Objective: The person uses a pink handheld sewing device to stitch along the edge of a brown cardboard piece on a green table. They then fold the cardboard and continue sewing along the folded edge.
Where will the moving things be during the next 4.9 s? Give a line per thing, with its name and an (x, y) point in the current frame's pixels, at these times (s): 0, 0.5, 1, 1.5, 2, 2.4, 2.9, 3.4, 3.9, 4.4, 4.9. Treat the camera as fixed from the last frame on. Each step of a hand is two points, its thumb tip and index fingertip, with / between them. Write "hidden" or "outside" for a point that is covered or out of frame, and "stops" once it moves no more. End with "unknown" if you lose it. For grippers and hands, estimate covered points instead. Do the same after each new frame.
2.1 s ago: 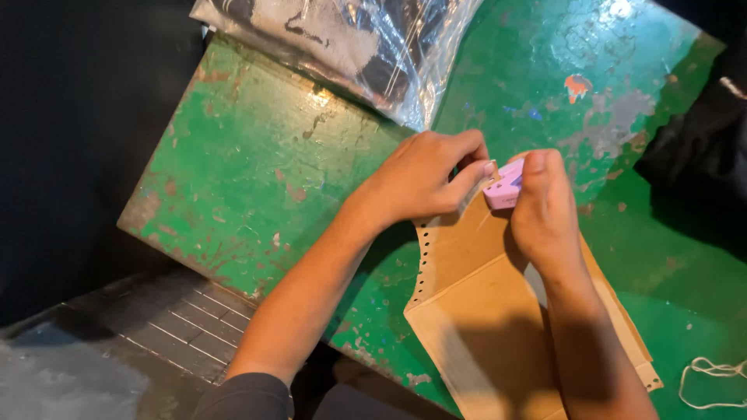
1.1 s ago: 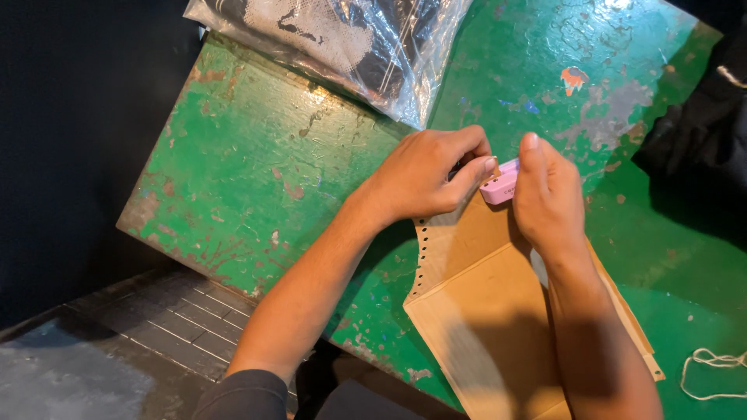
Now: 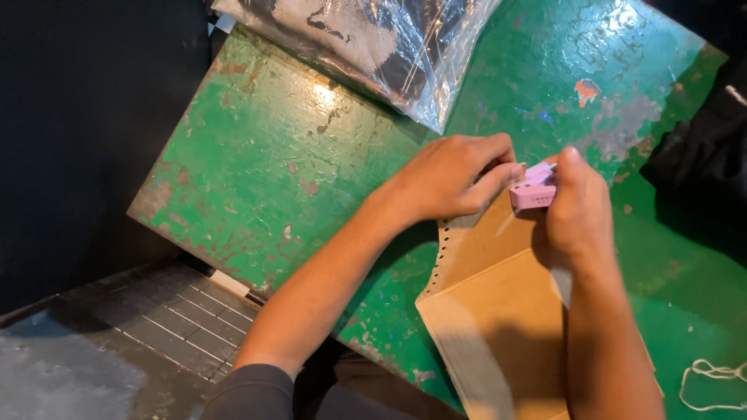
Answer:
pink handheld hole punch: (533, 188) (535, 192) (537, 198) (541, 200) (540, 202) (536, 204) (615, 183) (568, 187) (546, 193) (543, 191) (539, 189)
brown cardboard piece with punched edges: (517, 308) (520, 310) (526, 316) (538, 323) (538, 321) (537, 318) (533, 308) (537, 311) (532, 318) stops
left hand: (517, 171)/(502, 170) (511, 174)/(504, 168) (518, 174)/(505, 177) (524, 181)/(509, 184) (521, 176)/(506, 180) (519, 176)/(504, 179) (511, 168)/(498, 171) (517, 184)/(510, 176) (511, 177)/(514, 163) (512, 178)/(513, 170) (513, 178)/(513, 172)
right hand: (572, 152)/(535, 180) (532, 173)/(533, 169) (534, 189)/(549, 186) (544, 199)/(548, 193) (534, 215)/(552, 192) (545, 226)/(545, 201) (635, 178)/(614, 176) (557, 193)/(581, 157) (538, 201)/(545, 168) (549, 203)/(556, 159) (543, 202)/(544, 155)

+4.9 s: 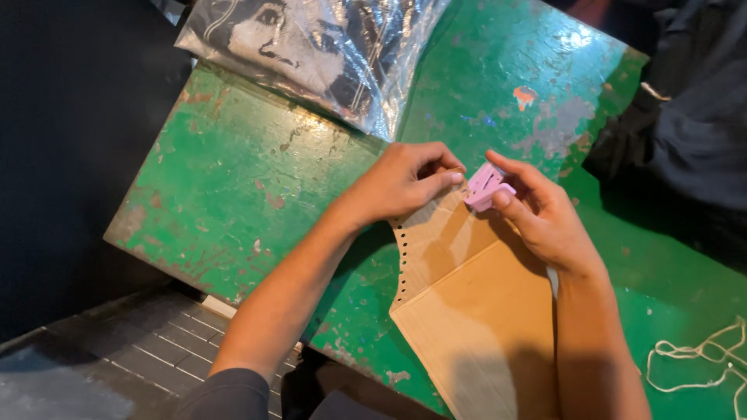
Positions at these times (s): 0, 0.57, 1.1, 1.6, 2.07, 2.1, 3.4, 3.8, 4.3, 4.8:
pink handheld hole punch: (488, 188) (485, 185) (501, 174) stops
brown cardboard piece with punched edges: (490, 309) (481, 306) (482, 307) (487, 335) (493, 341) (492, 340) (474, 333) (464, 325) (440, 316) (435, 302)
left hand: (459, 178)/(459, 173) (450, 204)/(449, 193) (459, 211)/(450, 202) (451, 204)/(450, 202) (462, 230)/(451, 209) (461, 232)/(448, 211) (456, 227)/(450, 225) (442, 234)/(432, 228) (437, 228)/(434, 228) (417, 218)/(423, 217)
right hand: (490, 199)/(488, 156) (481, 192)/(480, 156) (496, 173)/(508, 147) (465, 228)/(464, 214) (459, 230)/(473, 230) (458, 230)/(473, 230) (455, 237)/(473, 247) (451, 239)/(471, 254) (450, 232)/(454, 244) (431, 229)/(440, 239)

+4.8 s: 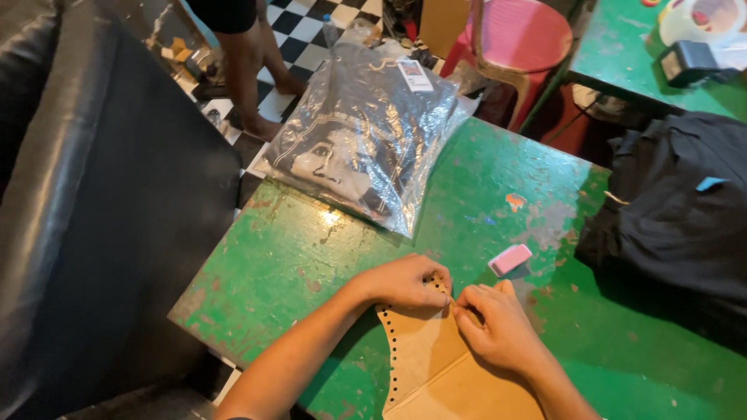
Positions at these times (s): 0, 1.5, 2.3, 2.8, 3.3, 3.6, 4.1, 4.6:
pink handheld hole punch: (510, 260) (510, 260) (504, 280) (489, 285) (484, 288) (480, 289) (480, 295) (489, 301)
brown cardboard piece with punched edges: (465, 383) (484, 378) (496, 397) (491, 400) (488, 401) (488, 403) (488, 406) (498, 409)
left hand: (443, 300)/(448, 300) (454, 290)/(450, 287) (455, 289)/(451, 288) (459, 282)/(447, 285) (459, 272)/(445, 286) (460, 274)/(444, 288) (458, 279)/(440, 293) (469, 288)/(446, 299)
right hand: (455, 311)/(465, 321) (526, 269)/(539, 257) (505, 296)/(516, 285) (496, 300)/(499, 291) (489, 312)/(496, 268) (486, 311)/(492, 269) (486, 313)/(488, 277) (510, 289)/(505, 263)

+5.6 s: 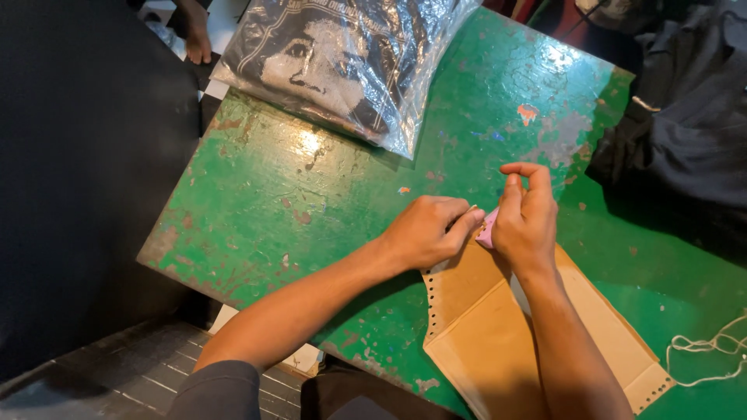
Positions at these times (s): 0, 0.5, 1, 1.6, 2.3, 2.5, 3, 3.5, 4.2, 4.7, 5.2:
pink handheld hole punch: (488, 229) (513, 209) (514, 219) (505, 222) (502, 224) (497, 224) (495, 238) (495, 246) (493, 244) (496, 240) (560, 215)
brown cardboard piece with punched edges: (519, 327) (527, 326) (532, 326) (529, 324) (526, 323) (523, 323) (515, 332) (517, 334) (514, 341) (519, 348) (499, 395)
left hand: (479, 215)/(459, 229) (478, 216)/(459, 229) (478, 215)/(457, 229) (480, 215)/(459, 229) (480, 215)/(460, 230) (479, 216)/(461, 230) (477, 218)/(460, 230) (479, 222)/(463, 234) (478, 223)/(464, 234) (479, 222)/(466, 234) (489, 233)/(472, 240)
right hand: (516, 181)/(504, 169) (536, 174)/(533, 163) (538, 184)/(521, 170) (530, 183)/(511, 178) (524, 196)/(502, 188) (519, 195)/(490, 196) (501, 204)/(492, 222) (500, 209)/(500, 233) (507, 202)/(485, 231) (518, 196)/(500, 192) (579, 178)/(569, 182)

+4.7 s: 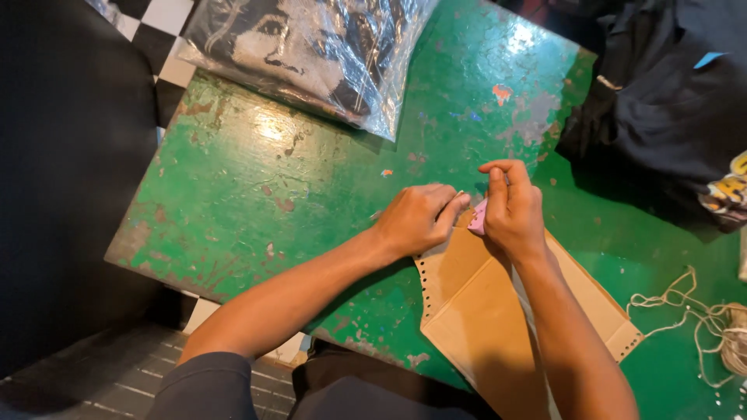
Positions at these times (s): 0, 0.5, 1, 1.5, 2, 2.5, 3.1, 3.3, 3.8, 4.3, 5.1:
pink handheld hole punch: (479, 217) (536, 189) (603, 240) (614, 250) stops
brown cardboard piece with punched edges: (508, 315) (502, 327) (507, 327) (496, 305) (485, 307) (471, 276) (471, 242) (466, 242) (443, 248) (447, 242) (447, 242)
left hand: (464, 200)/(451, 213) (475, 210)/(457, 218) (474, 208)/(459, 214) (449, 186)/(450, 188) (432, 222)/(443, 196) (442, 205)/(436, 164) (475, 148)/(486, 123) (477, 143)/(491, 118) (495, 178)/(505, 147) (490, 172)/(489, 162) (501, 167)/(495, 162)
right hand: (498, 173)/(481, 171) (553, 155)/(543, 159) (640, 214)/(611, 230) (674, 230)/(667, 240) (519, 256)/(527, 219) (501, 191)/(513, 179) (555, 158)/(558, 155) (587, 174)/(587, 163) (553, 219)/(574, 197) (534, 218)/(580, 210) (508, 218)/(525, 191)

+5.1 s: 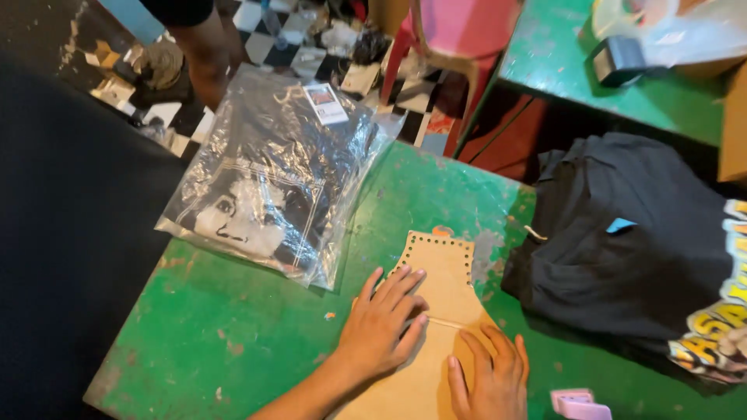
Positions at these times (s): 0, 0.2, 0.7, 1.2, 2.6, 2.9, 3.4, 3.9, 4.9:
left hand: (423, 318)/(422, 310) (421, 311)/(420, 311) (417, 315)/(416, 310) (413, 313)/(417, 304) (410, 318)/(411, 288) (410, 321)/(413, 310) (407, 324)/(412, 309) (403, 334)/(397, 332) (398, 356)/(398, 336)
right hand: (451, 359)/(466, 331) (454, 356)/(467, 333) (467, 365)/(520, 333) outside (425, 346)/(438, 323) (429, 347)/(456, 325) (423, 347)/(433, 329) (416, 359)/(427, 345) (439, 377)/(469, 324)

